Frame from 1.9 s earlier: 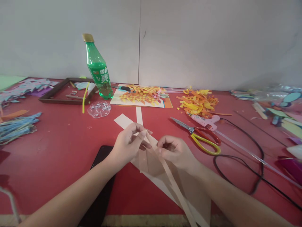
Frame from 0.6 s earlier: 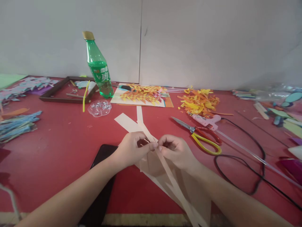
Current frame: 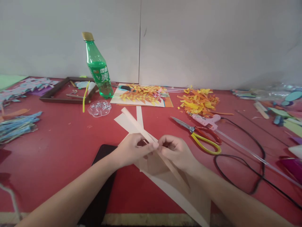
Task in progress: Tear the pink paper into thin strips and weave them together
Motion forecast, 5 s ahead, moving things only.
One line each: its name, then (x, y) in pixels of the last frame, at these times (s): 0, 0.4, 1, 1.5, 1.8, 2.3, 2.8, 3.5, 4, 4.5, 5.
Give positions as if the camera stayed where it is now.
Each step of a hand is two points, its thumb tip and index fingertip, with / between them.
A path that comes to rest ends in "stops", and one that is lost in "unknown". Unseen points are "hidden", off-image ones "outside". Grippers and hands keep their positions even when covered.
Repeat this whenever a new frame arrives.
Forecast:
folded pale pink paper strip: (156, 146) (153, 144) (145, 132) (142, 130) (130, 122) (155, 167) (172, 170) (163, 177) (166, 178) (166, 177) (154, 182)
left hand: (157, 142)/(154, 147) (157, 145)/(156, 150) (152, 135)/(149, 138) (151, 134)/(149, 138) (133, 118)/(132, 125) (163, 178)/(153, 178) (145, 126)/(140, 121) (155, 143)/(152, 139) (155, 141)/(152, 130) (155, 141)/(152, 143) (158, 150)/(155, 152)
right hand: (158, 148)/(159, 149) (158, 148)/(159, 149) (158, 148)/(160, 149) (158, 147)/(160, 149) (161, 146)/(162, 148) (161, 137)/(162, 151) (163, 161)/(173, 166) (154, 152)/(152, 151) (155, 150)/(156, 149) (157, 144)/(159, 146) (156, 146)/(159, 150)

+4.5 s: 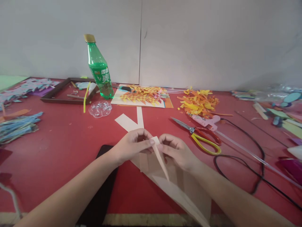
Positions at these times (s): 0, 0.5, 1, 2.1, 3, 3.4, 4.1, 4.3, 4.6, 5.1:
folded pale pink paper strip: (167, 177) (155, 182) (148, 181) (164, 182) (165, 182) (165, 182) (165, 180) stops
left hand: (156, 141)/(152, 143) (159, 150)/(156, 152) (159, 146)/(156, 149) (156, 145)/(155, 150) (156, 143)/(154, 147) (156, 142)/(154, 147) (157, 141)/(155, 148) (157, 140)/(154, 147) stops

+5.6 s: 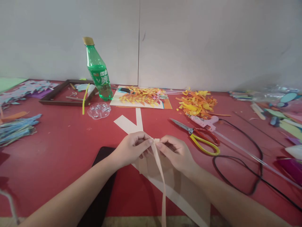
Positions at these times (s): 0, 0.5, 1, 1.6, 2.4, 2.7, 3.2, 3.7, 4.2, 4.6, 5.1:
folded pale pink paper strip: (163, 180) (156, 181) (155, 181) (159, 181) (162, 181) (157, 177) (159, 177) (156, 174) (161, 173) (158, 172) (161, 170)
left hand: (154, 139)/(152, 146) (156, 146)/(153, 154) (156, 143)/(151, 151) (156, 143)/(152, 151) (155, 145)/(152, 152) (156, 147)/(152, 154) (155, 145)/(150, 152) (156, 147)/(149, 155) (159, 150)/(155, 158) (156, 149)/(149, 156) (157, 148)/(152, 155)
right hand: (157, 144)/(159, 149) (157, 145)/(160, 151) (157, 144)/(159, 151) (157, 143)/(161, 150) (157, 145)/(159, 153) (158, 145)/(159, 153) (158, 146)/(161, 153) (157, 147)/(160, 155) (158, 143)/(161, 152) stops

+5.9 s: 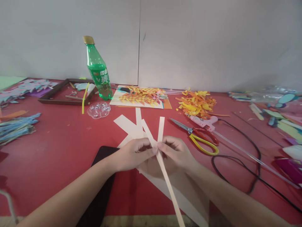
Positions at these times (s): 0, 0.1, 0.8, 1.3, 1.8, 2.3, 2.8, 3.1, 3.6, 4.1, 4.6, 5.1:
folded pale pink paper strip: (163, 169) (161, 169) (160, 167) (155, 166) (153, 164) (153, 162) (157, 161) (154, 160) (155, 159) (154, 158) (155, 156) (155, 154)
left hand: (158, 148)/(158, 155) (158, 149)/(159, 155) (156, 143)/(152, 152) (155, 146)/(149, 154) (154, 143)/(149, 152) (154, 142)/(149, 150) (156, 144)/(154, 152) (155, 145)/(150, 150) (156, 145)/(152, 153) (156, 147)/(150, 154) (157, 146)/(148, 152) (156, 144)/(148, 151)

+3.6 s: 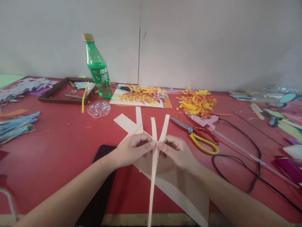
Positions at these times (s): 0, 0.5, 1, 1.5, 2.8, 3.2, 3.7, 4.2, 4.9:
folded pale pink paper strip: (155, 158) (154, 157) (155, 155) (155, 153) (155, 150) (156, 150) (156, 147) (156, 145) (156, 143)

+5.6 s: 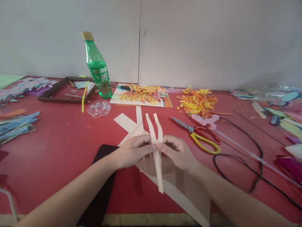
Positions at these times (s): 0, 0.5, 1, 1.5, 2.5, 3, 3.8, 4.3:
folded pale pink paper strip: (157, 140) (158, 139) (157, 137) (160, 136) (159, 133) (161, 130) (160, 129) (158, 129)
left hand: (157, 145)/(152, 153) (158, 147)/(154, 156) (157, 145)/(153, 152) (158, 147)/(154, 156) (156, 144)/(151, 152) (155, 141)/(151, 150) (157, 146)/(154, 153) (158, 149)/(157, 156)

